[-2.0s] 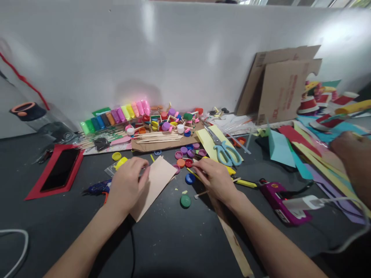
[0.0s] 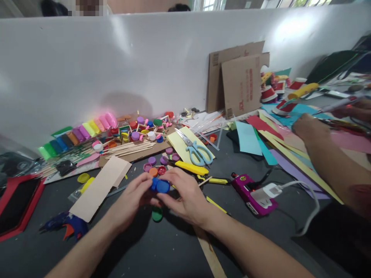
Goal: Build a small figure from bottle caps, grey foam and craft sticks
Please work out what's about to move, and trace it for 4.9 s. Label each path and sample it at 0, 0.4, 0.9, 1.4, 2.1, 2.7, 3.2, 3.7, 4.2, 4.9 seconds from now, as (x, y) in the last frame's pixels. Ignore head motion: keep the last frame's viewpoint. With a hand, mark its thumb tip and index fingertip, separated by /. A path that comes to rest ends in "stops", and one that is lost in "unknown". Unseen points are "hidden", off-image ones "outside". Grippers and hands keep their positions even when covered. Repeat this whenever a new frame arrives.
blue bottle cap: (163, 186) (141, 202) (133, 201) (130, 203) (123, 208) (113, 223) (111, 215) (103, 229) (98, 227) (104, 227)
blue bottle cap: (154, 184) (133, 197) (124, 197) (124, 194) (125, 216) (123, 223) (123, 217) (122, 224) (116, 222) (125, 221)
yellow utility knife: (190, 168) (179, 166) (193, 151) (206, 154) (205, 161) stops
left hand: (156, 176)/(159, 184) (143, 194)/(138, 194) (135, 194)/(129, 192) (132, 194)/(127, 191) (125, 217)/(124, 204) (127, 217)/(136, 205) (118, 210)/(131, 205) (118, 211)/(128, 206) (119, 215)/(127, 202) (119, 213)/(130, 200)
right hand: (158, 193)/(158, 181) (173, 179)/(174, 168) (195, 158)/(199, 157) (205, 155)/(209, 151) (132, 209)/(125, 196) (125, 232)/(119, 207) (128, 221)/(118, 210) (122, 229)/(113, 217) (119, 235)/(110, 213) (124, 229)/(115, 213)

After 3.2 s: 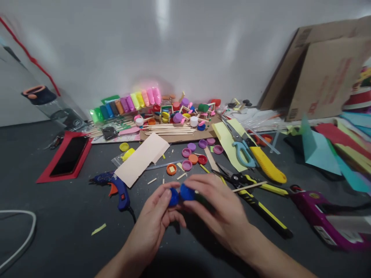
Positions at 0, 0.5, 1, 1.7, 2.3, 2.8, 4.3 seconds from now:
blue bottle cap: (187, 192) (177, 204) (174, 201) (190, 202) (183, 203) (186, 202) (171, 235)
blue bottle cap: (173, 197) (171, 203) (168, 199) (176, 202) (176, 197) (178, 199) (143, 181)
left hand: (175, 188)/(182, 188) (171, 189)/(181, 188) (175, 193)/(182, 183) (175, 192)/(184, 182) (177, 195)/(177, 187) (180, 196)/(182, 187) (148, 179)/(145, 170)
right hand: (186, 203)/(179, 189) (180, 209)/(174, 194) (174, 214)/(169, 188) (181, 210)/(176, 190) (180, 210)/(174, 195) (182, 210)/(180, 190) (175, 248)/(169, 230)

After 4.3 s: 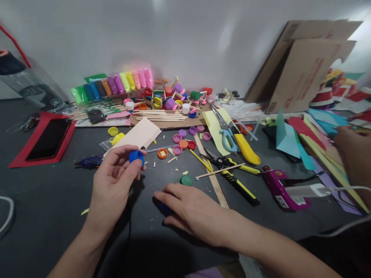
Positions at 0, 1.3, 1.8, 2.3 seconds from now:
blue bottle cap: (163, 206) (165, 177) (165, 177) hidden
blue bottle cap: (136, 158) outside outside hidden
blue hot glue gun: (92, 162) (85, 167) (68, 164) hidden
left hand: (142, 156)/(138, 149) outside/(5, 141) unknown
right hand: (166, 218)/(160, 204) (96, 184)/(116, 174) (80, 178)/(86, 174) (112, 145)/(124, 151)

